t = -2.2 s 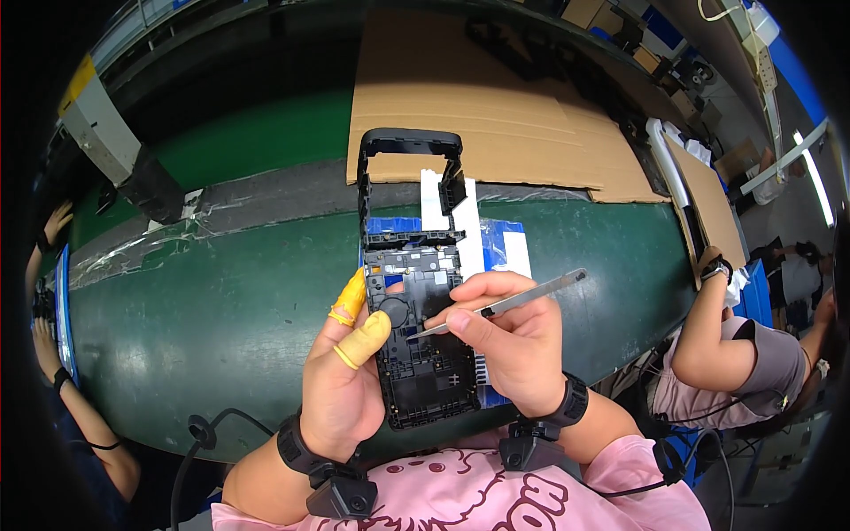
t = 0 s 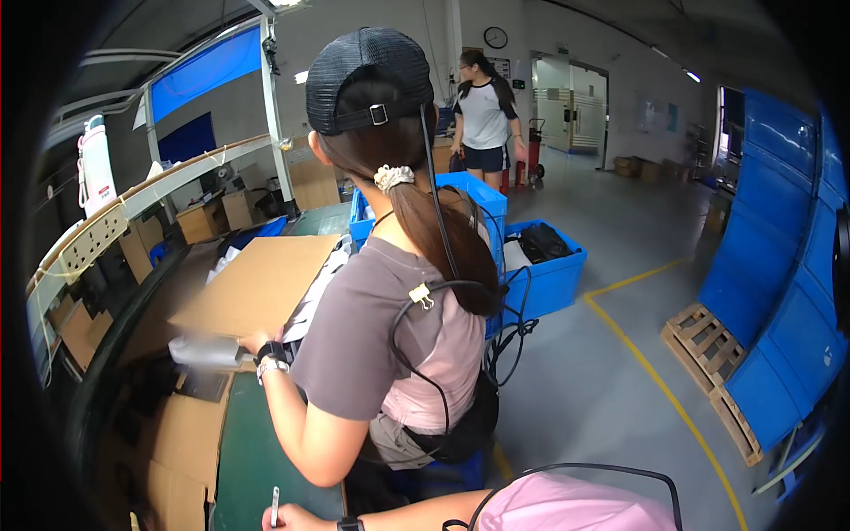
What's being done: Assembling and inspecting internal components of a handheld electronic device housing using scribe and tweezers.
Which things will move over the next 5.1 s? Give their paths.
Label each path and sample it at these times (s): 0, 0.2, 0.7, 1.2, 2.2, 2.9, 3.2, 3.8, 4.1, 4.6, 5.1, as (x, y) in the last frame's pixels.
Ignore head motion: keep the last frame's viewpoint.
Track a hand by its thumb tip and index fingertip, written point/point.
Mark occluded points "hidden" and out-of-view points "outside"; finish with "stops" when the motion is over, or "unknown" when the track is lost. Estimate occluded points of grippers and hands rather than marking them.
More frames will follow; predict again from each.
metal tweezers: (275, 507) (272, 513) outside outside outside outside hidden hidden hidden outside outside

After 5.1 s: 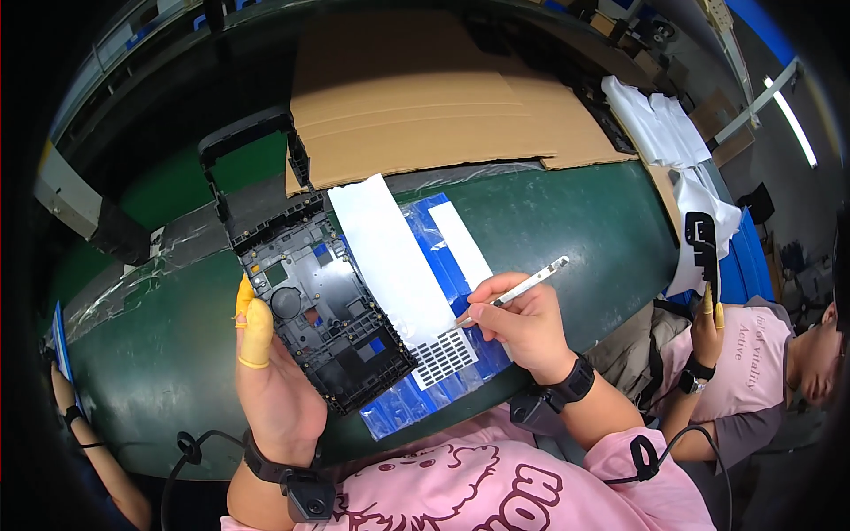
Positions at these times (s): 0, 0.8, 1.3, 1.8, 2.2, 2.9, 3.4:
metal tweezers: (511, 293) (461, 309) (455, 318) (455, 310) (454, 309) (455, 306) (585, 286)
black plastic device housing: (308, 285) (367, 303) (358, 311) (356, 306) (354, 305) (356, 305) (232, 158)
left hand: (253, 300)/(270, 263) (326, 322)/(336, 280) (323, 328)/(335, 286) (316, 324)/(334, 285) (315, 324)/(333, 285) (350, 346)/(332, 284) (231, 137)/(222, 131)
right hand: (477, 310)/(475, 299) (417, 335)/(412, 313) (416, 335)/(409, 312) (418, 330)/(415, 306) (412, 329)/(407, 307) (420, 316)/(415, 294) (578, 286)/(573, 272)

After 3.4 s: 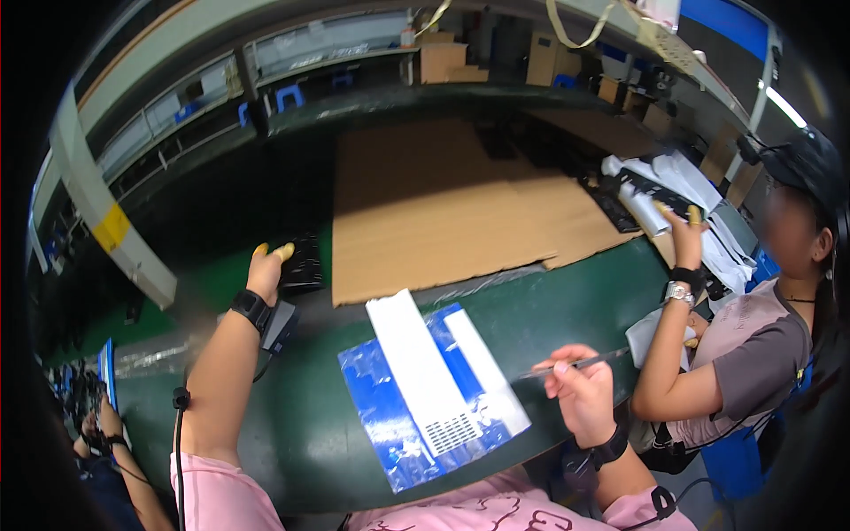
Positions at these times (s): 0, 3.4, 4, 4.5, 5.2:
metal tweezers: (574, 365) (476, 329) (504, 376) (497, 383) (428, 386)
black plastic device housing: (300, 262) (215, 276) stops
black plastic device housing: (611, 206) (366, 359) (356, 364) (364, 370) (393, 369)
left hand: (299, 245)/(291, 237) (319, 373)/(332, 369) (315, 374)/(314, 348) (327, 372)/(332, 347) (340, 381)/(343, 349)
right hand: (566, 365)/(564, 354) (465, 328)/(443, 328) (487, 382)/(477, 374) (470, 394)/(473, 390) (402, 401)/(403, 376)

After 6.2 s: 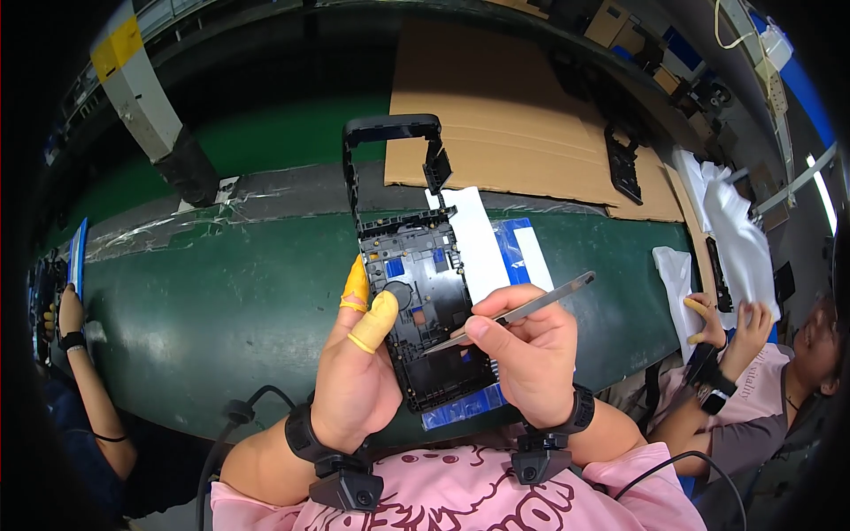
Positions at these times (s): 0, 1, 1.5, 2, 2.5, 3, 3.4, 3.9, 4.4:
metal tweezers: (510, 315) (547, 325) (545, 324) (510, 296) (503, 300) (501, 301) (500, 302) (503, 304) (651, 291)
black plastic device housing: (418, 279) (418, 253) (428, 261) (437, 273) (398, 278) (391, 280) (387, 282) (384, 286) (340, 282)
left hand: (392, 294)/(391, 245) (366, 283)/(358, 237) (350, 268)/(385, 242) (378, 283)/(414, 261) (378, 289)/(410, 266) (375, 288)/(409, 265) (376, 289)/(408, 266) (377, 292)/(409, 268) (437, 274)/(431, 220)
right hand: (473, 326)/(478, 306) (522, 329)/(527, 313) (520, 328)/(526, 314) (479, 309)/(485, 276) (475, 307)/(483, 279) unknown

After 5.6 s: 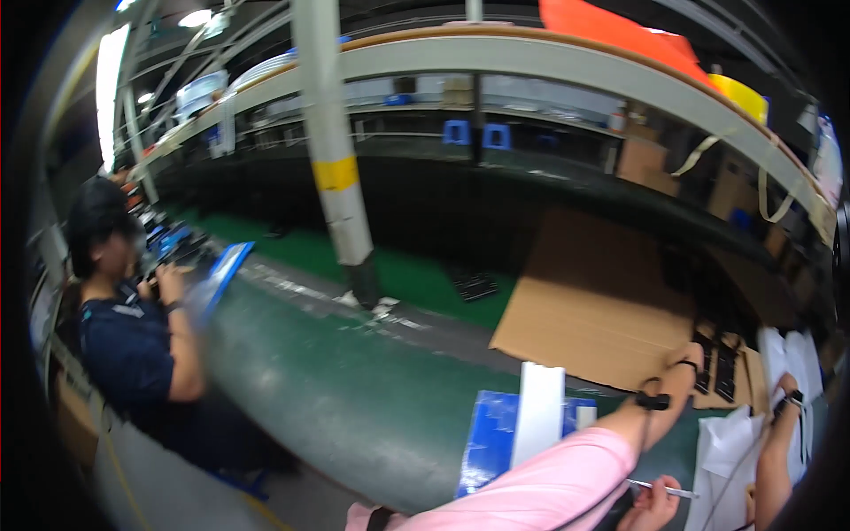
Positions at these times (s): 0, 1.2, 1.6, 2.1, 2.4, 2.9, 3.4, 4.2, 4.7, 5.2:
metal tweezers: (663, 489) (577, 460) (565, 482) (571, 480) (542, 461) (533, 458) (537, 457) (537, 457) (570, 475) (569, 478)
black plastic device housing: (703, 358) (472, 383) (475, 401) (482, 404) (494, 423) (489, 419) (492, 417) (493, 417) (470, 390) (459, 391)
left hand: (685, 349)/(678, 341) (442, 378)/(452, 356) (437, 383)/(460, 377) (450, 396)/(469, 381) (468, 410)/(490, 399) (461, 409)/(482, 398) (468, 430)/(480, 397) (469, 468)/(482, 399) (449, 420)/(450, 368) (418, 374)/(442, 368)
right hand: (665, 480)/(665, 479) (555, 461)/(561, 455) (543, 481)/(549, 475) (546, 479)/(552, 474) (515, 464)/(523, 452) (508, 457)/(516, 448) (511, 457)/(517, 448) (509, 457)/(515, 448) (538, 477)/(544, 471) (542, 477)/(549, 471)

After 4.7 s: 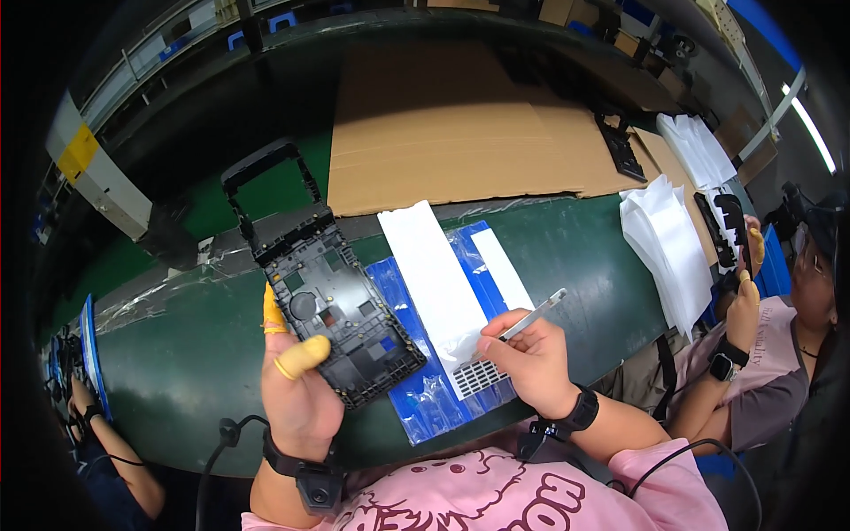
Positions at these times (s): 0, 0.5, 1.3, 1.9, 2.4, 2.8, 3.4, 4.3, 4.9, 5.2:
metal tweezers: (519, 325) (520, 328) (520, 329) (521, 330) (506, 319) (458, 312) (458, 313) (608, 312) hidden hidden
black plastic device housing: (325, 288) (308, 296) (324, 292) (354, 300) (374, 306) (389, 307) (395, 310) (383, 266) (258, 169) (258, 169)
left hand: (327, 343)/(296, 270) (261, 303)/(289, 275) (279, 307)/(298, 277) unknown
right hand: (483, 344)/(485, 333) (488, 341)/(490, 331) (488, 344)/(490, 334) (490, 343)/(491, 334) (477, 334)/(482, 314) (424, 326)/(427, 308) (426, 325)/(429, 307) (569, 285)/(562, 273) (581, 272)/(568, 272) (569, 262)/(562, 273)

